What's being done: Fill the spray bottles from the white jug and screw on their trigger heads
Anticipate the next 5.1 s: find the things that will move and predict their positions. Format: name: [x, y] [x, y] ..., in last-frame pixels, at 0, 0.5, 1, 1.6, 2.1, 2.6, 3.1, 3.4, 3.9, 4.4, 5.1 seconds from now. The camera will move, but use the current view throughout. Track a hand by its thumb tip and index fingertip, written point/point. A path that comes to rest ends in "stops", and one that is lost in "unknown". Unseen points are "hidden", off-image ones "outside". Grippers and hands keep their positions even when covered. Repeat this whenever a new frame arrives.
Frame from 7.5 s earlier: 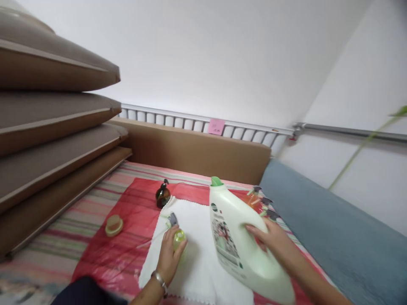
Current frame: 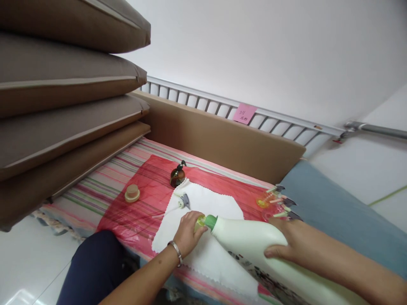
white jug with green spout: [272, 256] [262, 242] [227, 187] [222, 189] stops
yellow spray bottle: [199, 226] [194, 223] [196, 226] [174, 210] [163, 210] [175, 219] [186, 227] [192, 226] [192, 227] [191, 227] [189, 228]
grey and pale green trigger head: [184, 201] [184, 201] [184, 201] [184, 201] [184, 199] [182, 200] [242, 194] [250, 205] [226, 206] [200, 207] [198, 210]
left hand: [207, 226]/[206, 218] [201, 220]/[201, 212] [198, 241]/[200, 214] [180, 214]/[174, 196] [171, 221]/[166, 198] unknown
right hand: [268, 247]/[267, 236] [267, 231]/[271, 231] [231, 190]/[237, 198] [238, 199]/[239, 196] [186, 196]/[189, 198] [182, 196]/[184, 198] [239, 195]/[238, 193] [250, 208]/[247, 205] [225, 210]/[223, 205] [199, 209]/[201, 213] [193, 219]/[196, 217]

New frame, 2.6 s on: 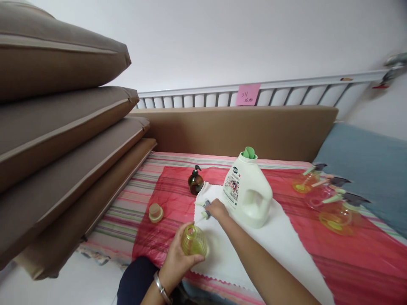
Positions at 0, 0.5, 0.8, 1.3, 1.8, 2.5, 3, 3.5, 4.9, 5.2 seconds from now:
yellow spray bottle: [205, 235] [220, 242] [227, 238] [227, 240] [226, 239] [224, 242] stops
grey and pale green trigger head: [207, 208] [277, 197] [295, 212] [262, 218] [229, 218] [228, 220] [229, 220] [230, 218] [225, 226] [223, 231]
right hand: [206, 203]/[209, 205] [274, 198]/[271, 194] [296, 216]/[288, 211] [262, 223]/[257, 216] [229, 220]/[232, 224] [225, 232]/[228, 228] [225, 230]/[225, 223] [223, 231]/[222, 224] [242, 241]/[234, 223] [232, 230]/[221, 215]

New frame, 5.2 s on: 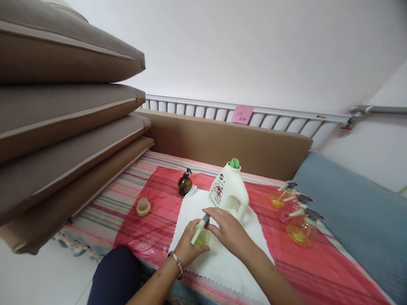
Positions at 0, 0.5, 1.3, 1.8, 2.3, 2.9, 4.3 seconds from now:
grey and pale green trigger head: [203, 224] [207, 216] [207, 222] [210, 226] [210, 227] [207, 216] [212, 227]
right hand: [211, 224]/[204, 211] [218, 213]/[208, 203] [204, 225]/[207, 217] [206, 208]/[203, 203] [214, 225]/[202, 220] [203, 218]/[213, 221] [208, 218]/[207, 209]

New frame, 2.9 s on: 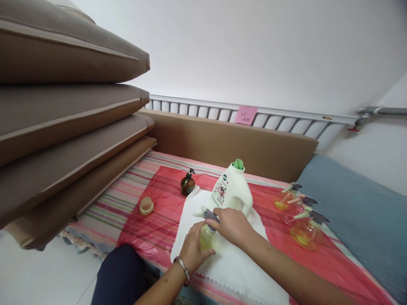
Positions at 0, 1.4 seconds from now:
grey and pale green trigger head: [211, 216] [216, 228]
right hand: [207, 219]/[216, 221] [211, 219]/[210, 209]

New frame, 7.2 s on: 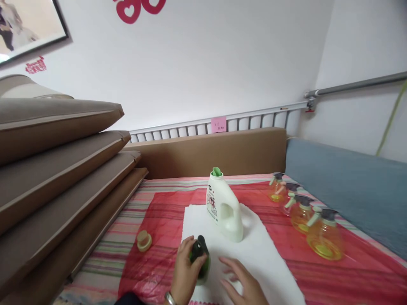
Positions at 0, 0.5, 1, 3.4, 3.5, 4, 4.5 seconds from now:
white jug with green spout: [223, 206] [223, 206] [223, 206] [268, 277] [266, 276] [254, 265] [252, 262]
dark green round bottle: [200, 261] [202, 267] [199, 277] [202, 252] stops
black pump head: [201, 243] [238, 234] [275, 252] hidden hidden hidden hidden
left hand: [201, 255]/[198, 240] [206, 266]/[206, 253] [207, 294]/[202, 261] [210, 266]/[199, 237] stops

